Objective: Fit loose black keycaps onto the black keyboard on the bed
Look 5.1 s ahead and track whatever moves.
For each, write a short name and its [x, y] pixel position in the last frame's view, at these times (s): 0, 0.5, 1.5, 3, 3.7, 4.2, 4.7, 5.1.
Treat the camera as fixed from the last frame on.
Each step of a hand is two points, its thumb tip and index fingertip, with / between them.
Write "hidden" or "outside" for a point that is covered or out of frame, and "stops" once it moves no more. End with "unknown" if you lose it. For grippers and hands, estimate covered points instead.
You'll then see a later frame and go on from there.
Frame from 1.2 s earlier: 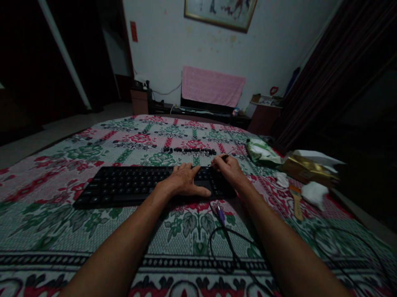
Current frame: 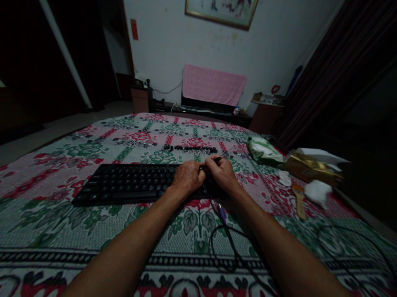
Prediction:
black-handled wire keycap puller: [214, 161] [216, 160] [212, 170] [228, 164] [215, 153] [239, 156] stops
black keycap: [202, 168] [203, 168] [203, 170] [222, 167] [209, 157] [206, 156] [207, 154] hidden
left hand: [201, 170]/[200, 169] [200, 170]/[201, 168] [202, 174]/[205, 170] [192, 167]/[184, 165] [204, 175]/[199, 172] [201, 167]/[198, 171] [206, 157]/[207, 154] [206, 153]/[203, 154]
right hand: [206, 160]/[206, 165] [210, 157]/[208, 163] [205, 170]/[206, 171] [220, 163]/[222, 165] [209, 157]/[209, 156] [228, 152]/[227, 156] [233, 153]/[231, 155] [233, 154]/[230, 156]

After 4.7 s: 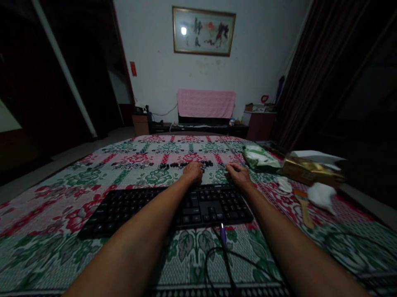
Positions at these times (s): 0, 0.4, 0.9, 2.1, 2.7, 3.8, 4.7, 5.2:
black-handled wire keycap puller: [235, 168] [235, 168] [233, 168] [235, 166] [231, 162] [220, 175] [212, 180] [213, 181]
left hand: [201, 171]/[202, 168] [201, 168]/[199, 169] [204, 165]/[198, 165] [202, 215]/[205, 183] [193, 227]/[203, 186] [204, 228]/[206, 187] stops
right hand: [226, 164]/[225, 167] [226, 165]/[225, 168] [227, 166]/[224, 168] [228, 167]/[229, 165] [224, 161]/[222, 164] [213, 183]/[213, 181] [209, 188]/[205, 189] [209, 188]/[206, 189]

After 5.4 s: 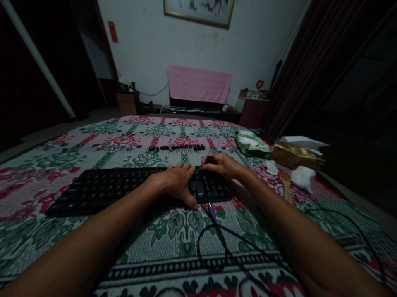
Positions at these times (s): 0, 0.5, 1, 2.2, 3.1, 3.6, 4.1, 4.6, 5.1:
right hand: [203, 168]/[201, 168] [200, 170]/[198, 170] [203, 168]/[201, 168] [204, 154]/[204, 162] [206, 158]/[208, 163] [207, 159]/[208, 163] [202, 163]/[201, 164] [203, 162]/[202, 164] [208, 160]/[206, 163]

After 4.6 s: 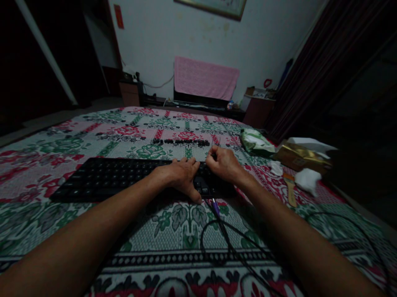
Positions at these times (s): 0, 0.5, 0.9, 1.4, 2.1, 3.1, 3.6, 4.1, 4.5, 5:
black-handled wire keycap puller: [213, 155] [219, 152] [216, 156] [215, 156] [220, 159] [211, 157] [214, 158] [211, 151] [212, 160] [220, 158]

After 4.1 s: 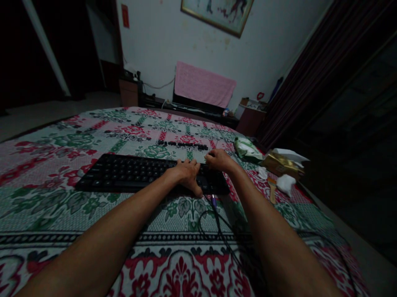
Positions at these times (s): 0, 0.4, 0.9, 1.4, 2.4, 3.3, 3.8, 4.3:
black-handled wire keycap puller: [211, 155] [212, 163] [219, 161] [213, 161] [219, 161] [220, 159] [220, 159] [217, 160]
right hand: [206, 157]/[206, 162] [207, 163]/[205, 164] [212, 161]/[210, 164] [208, 164]/[206, 165] [213, 164]/[211, 165] [215, 157]/[217, 157] [213, 159]/[214, 160] [211, 160]/[211, 161]

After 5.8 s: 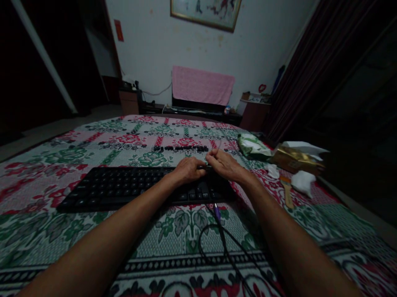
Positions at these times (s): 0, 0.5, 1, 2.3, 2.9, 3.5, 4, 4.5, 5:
black-handled wire keycap puller: [212, 156] [212, 156] [212, 156] [211, 156] [206, 157] [205, 160] [215, 172] [197, 154] [195, 153]
left hand: [206, 172]/[207, 171] [211, 168]/[210, 171] [210, 168]/[209, 170] [211, 168]/[208, 164] [209, 166]/[207, 163] [208, 165]/[202, 169] [212, 173]/[209, 171] [203, 162]/[199, 168] [201, 159]/[198, 166]
right hand: [208, 157]/[206, 161] [207, 156]/[206, 156] [209, 157]/[210, 160] [209, 154]/[207, 158] [205, 151]/[205, 159] [215, 198]/[206, 173] [215, 200]/[206, 174] [215, 199]/[206, 171] [206, 171]/[204, 164]

